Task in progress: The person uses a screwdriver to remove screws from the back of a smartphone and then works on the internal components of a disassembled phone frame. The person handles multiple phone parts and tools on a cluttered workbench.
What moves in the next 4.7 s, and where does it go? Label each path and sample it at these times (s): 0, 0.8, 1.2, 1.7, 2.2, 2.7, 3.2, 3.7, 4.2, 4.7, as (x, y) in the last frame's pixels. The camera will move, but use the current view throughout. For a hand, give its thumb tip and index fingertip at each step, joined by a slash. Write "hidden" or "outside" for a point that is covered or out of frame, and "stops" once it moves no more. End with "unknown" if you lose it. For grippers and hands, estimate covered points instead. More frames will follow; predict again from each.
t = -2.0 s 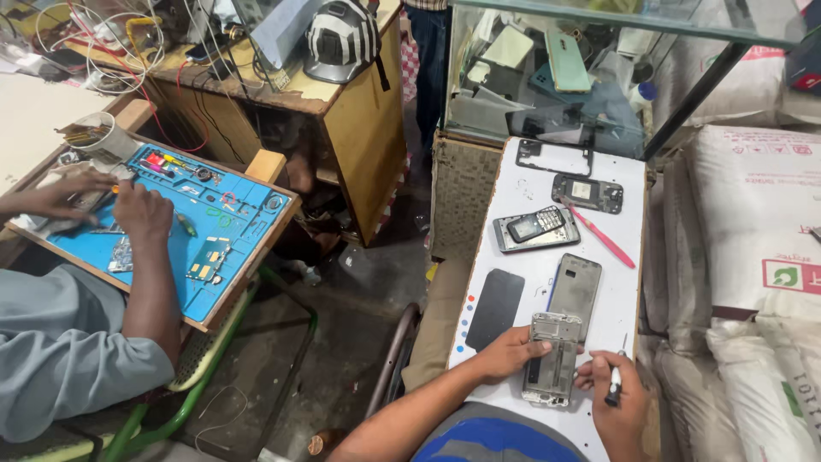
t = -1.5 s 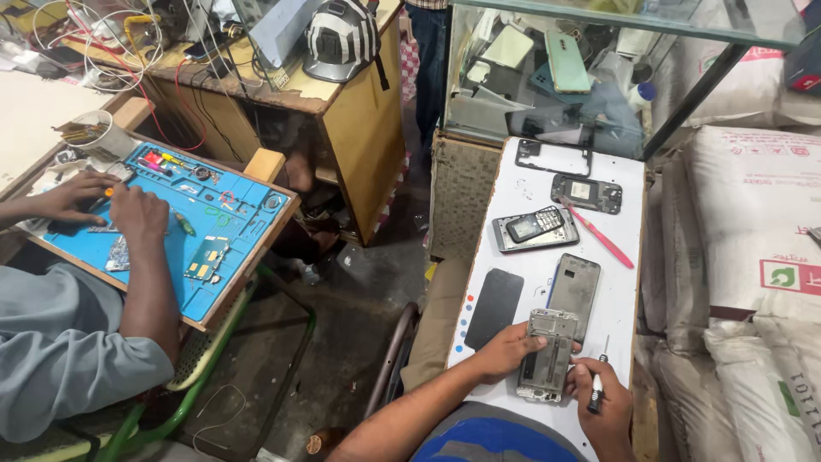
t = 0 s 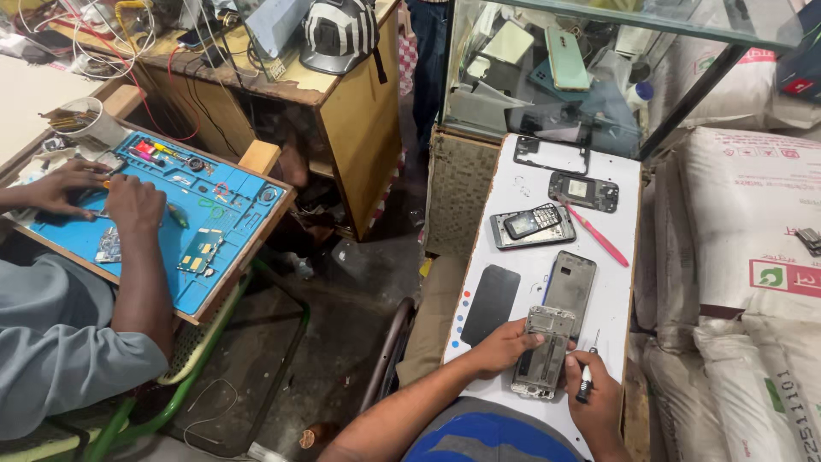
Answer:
black and white precision screwdriver: (588, 375) (586, 377) (587, 378) (586, 378) (585, 374) (586, 373) (642, 371) (639, 371) (630, 364) (633, 365)
white-edged metal phone frame: (543, 353) (542, 354) (543, 355) (542, 355) (543, 352) (544, 350) (541, 339) (510, 319) (524, 308) (522, 311)
left hand: (542, 337)/(557, 335) (541, 340)/(563, 336) (543, 337)/(564, 336) (544, 336)/(562, 333) (542, 334)/(559, 333) (544, 331)/(558, 332) (535, 313)/(557, 313) (494, 290)/(523, 285) (485, 276)/(537, 276) (474, 275)/(538, 278)
right hand: (568, 360)/(569, 359) (567, 361)/(568, 358) (569, 362)/(570, 359) (567, 363)/(568, 360) (567, 359)/(571, 358) (568, 358)/(569, 356) (679, 381)/(623, 344) (663, 369)/(622, 352) (646, 359)/(613, 345) (651, 361)/(618, 345)

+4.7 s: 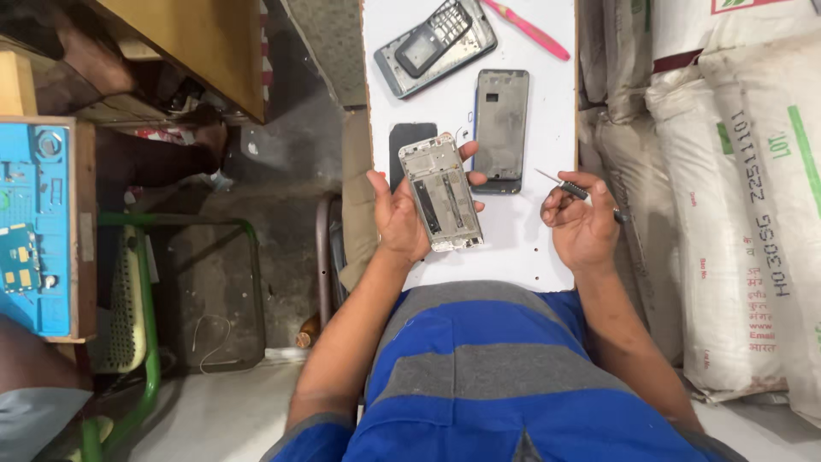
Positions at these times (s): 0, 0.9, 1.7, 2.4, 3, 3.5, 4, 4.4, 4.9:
black and white precision screwdriver: (585, 196) (586, 201) (603, 202) (565, 179) (588, 199) (614, 171) (580, 168) (565, 170) (552, 164)
white-edged metal phone frame: (441, 193) (461, 205) (574, 204) (581, 224) (563, 217) (567, 171) (542, 169) (535, 169) (534, 163)
black keypad phone faceplate: (434, 37) (434, 37) (434, 37) (434, 37) (434, 37) (434, 37) (429, 56) (431, 62) (429, 64)
blue-grey smartphone housing: (439, 51) (439, 51) (439, 51) (439, 51) (439, 51) (439, 51) (435, 69) stops
left hand: (365, 172)/(450, 141) (430, 179)/(485, 166) (485, 229)/(504, 202) (425, 459)/(456, 442) (411, 315)/(433, 309) (428, 137)/(390, 83) (418, 135)/(379, 90) (421, 136)/(378, 88) (437, 141)/(390, 90)
right hand: (605, 185)/(566, 179) (572, 192)/(563, 175) (589, 192)/(573, 185) (606, 207)/(569, 194) (574, 193)/(565, 186) (596, 150)/(607, 131) (561, 155)/(578, 123) (545, 159)/(554, 132) (533, 163)/(537, 134)

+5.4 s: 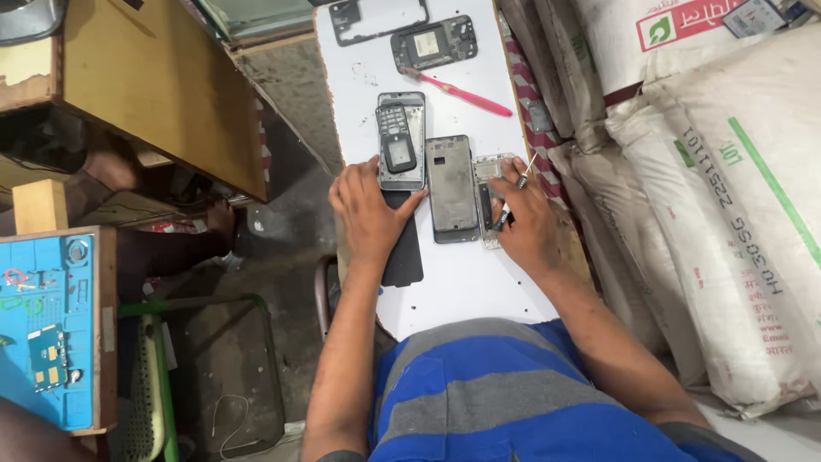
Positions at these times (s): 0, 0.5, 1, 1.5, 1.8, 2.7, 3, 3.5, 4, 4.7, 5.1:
black keypad phone faceplate: (396, 137) (394, 138) (398, 138) (396, 136) (398, 137) (395, 132) (376, 127) (375, 127) (366, 128) (411, 131) (415, 130)
blue-grey smartphone housing: (403, 142) (402, 143) (405, 144) (404, 142) (406, 142) (401, 140) (383, 135) (380, 136) (373, 139) (419, 138) (422, 134)
left hand: (423, 194)/(375, 160) (419, 193)/(375, 158) (410, 197)/(373, 160) (406, 195)/(373, 161) (406, 195)/(373, 161) (402, 191)/(368, 156) (390, 186)/(351, 152) (388, 186)/(348, 153) (385, 181)/(350, 154) (409, 193)/(386, 158) (451, 228)/(424, 200)
right hand: (497, 199)/(495, 180) (508, 193)/(505, 180) (508, 194)/(507, 180) (506, 195)/(503, 182) (505, 196)/(503, 183) (504, 195)/(502, 182) (505, 196)/(503, 182) (506, 197)/(503, 183) (508, 196)/(505, 182) stops

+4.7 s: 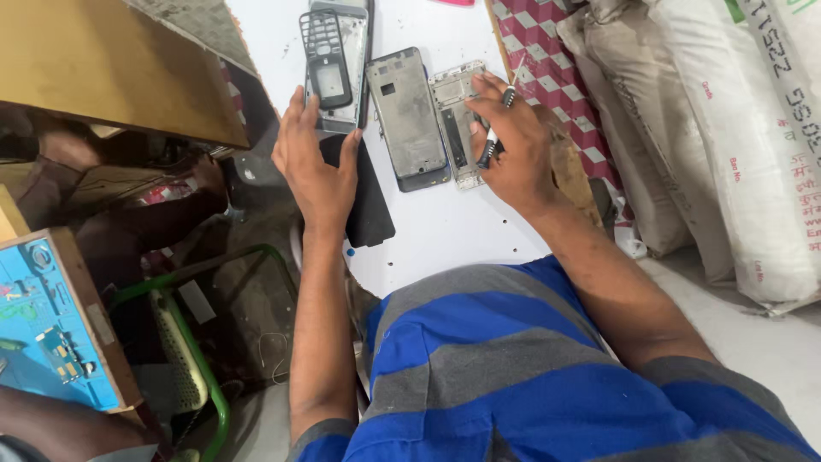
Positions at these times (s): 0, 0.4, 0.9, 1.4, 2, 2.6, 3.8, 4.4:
black and white precision screwdriver: (495, 128) (494, 128) (500, 124) (500, 125) (508, 121) (498, 215) (528, 175) (484, 161)
white-edged metal phone frame: (464, 124) (454, 125) (464, 126) (466, 126) (460, 122) (344, 111) stops
dark-edged grey metal phone frame: (408, 114) (408, 114) (414, 114) (415, 116) (356, 163) (428, 225) (429, 104) (429, 104)
blue and black phone back cover: hidden hidden hidden hidden (418, 136) (418, 136) (403, 169) (400, 164)
left hand: (356, 136)/(313, 98) (411, 171)/(369, 145) (431, 180)/(417, 171) (423, 189)/(424, 173) (310, 243)/(305, 238) (367, 228)/(376, 226) (398, 242)/(397, 228) (397, 236)/(391, 230)
right hand: (476, 119)/(471, 101) (476, 118)/(470, 98) (484, 115)/(478, 97) (482, 116)/(476, 98) (489, 108)/(484, 94) (464, 222)/(464, 205) (503, 172)/(503, 151) (438, 181)/(455, 133)

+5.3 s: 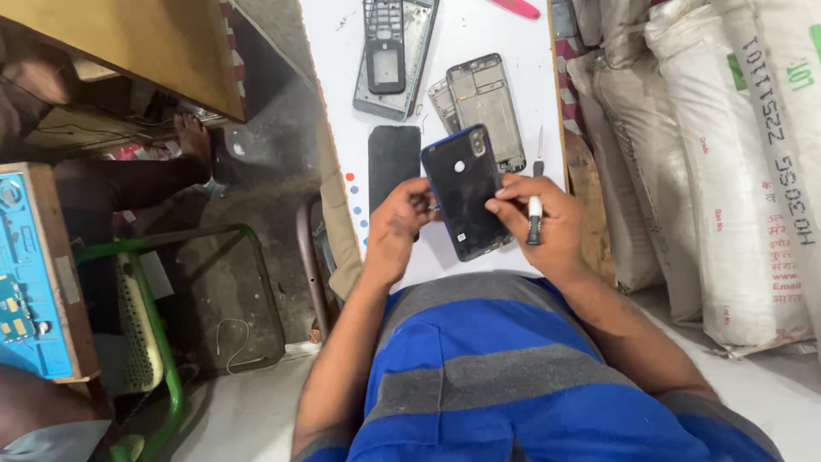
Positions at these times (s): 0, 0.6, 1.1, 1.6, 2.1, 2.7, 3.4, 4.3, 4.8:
black and white precision screwdriver: (535, 203) (535, 202) (543, 200) (560, 191) (554, 210) (553, 223) (480, 233) stops
blue and black phone back cover: (467, 193) (475, 208) (519, 207) (537, 194) (484, 199) (440, 193) (444, 186) stops
left hand: (406, 205)/(440, 178) (441, 224)/(446, 221) (424, 216)/(433, 215) (301, 185)/(298, 185) (406, 212)/(414, 168) (373, 172)/(433, 112) (397, 152)/(446, 129) (387, 152)/(447, 126) (388, 155)/(447, 128)
right hand: (494, 205)/(503, 195) (497, 210)/(505, 198) (522, 207)/(519, 198) (552, 201)/(538, 184) (519, 199)/(524, 188) (576, 237)/(523, 185) (459, 224)/(453, 212) (455, 217)/(450, 209) (459, 217)/(449, 206)

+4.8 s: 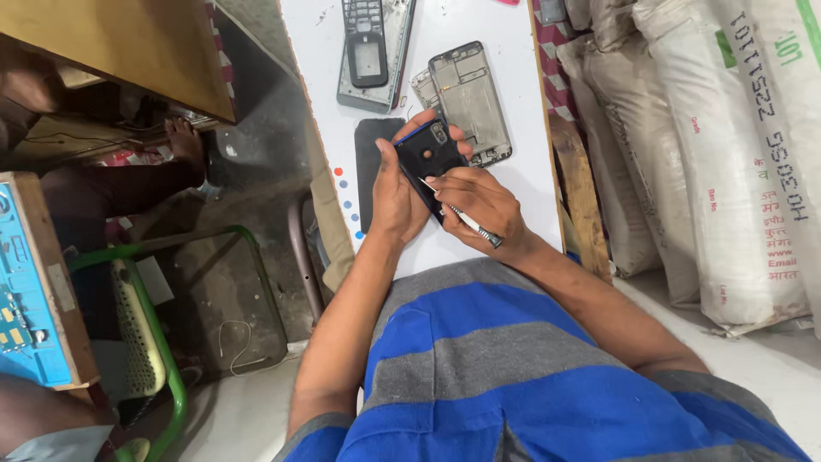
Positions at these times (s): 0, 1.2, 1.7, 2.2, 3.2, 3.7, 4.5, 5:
black and white precision screwdriver: (467, 219) (479, 207) (475, 219) (474, 223) (477, 225) (486, 218) (477, 221) (477, 219)
blue and black phone back cover: (434, 167) (434, 179) (433, 194) (437, 197) (433, 200) (429, 193) stops
left hand: (373, 140)/(432, 112) (376, 151)/(445, 115) (374, 160)/(435, 121) (383, 161)/(437, 129) (387, 166)/(438, 140) (373, 154)/(427, 128) (376, 152)/(444, 128) (377, 152)/(441, 128)
right hand: (446, 201)/(436, 189) (453, 195)/(449, 185) (446, 208)/(440, 194) (442, 206)/(444, 201) (446, 207)/(447, 206) (449, 205)/(451, 200) stops

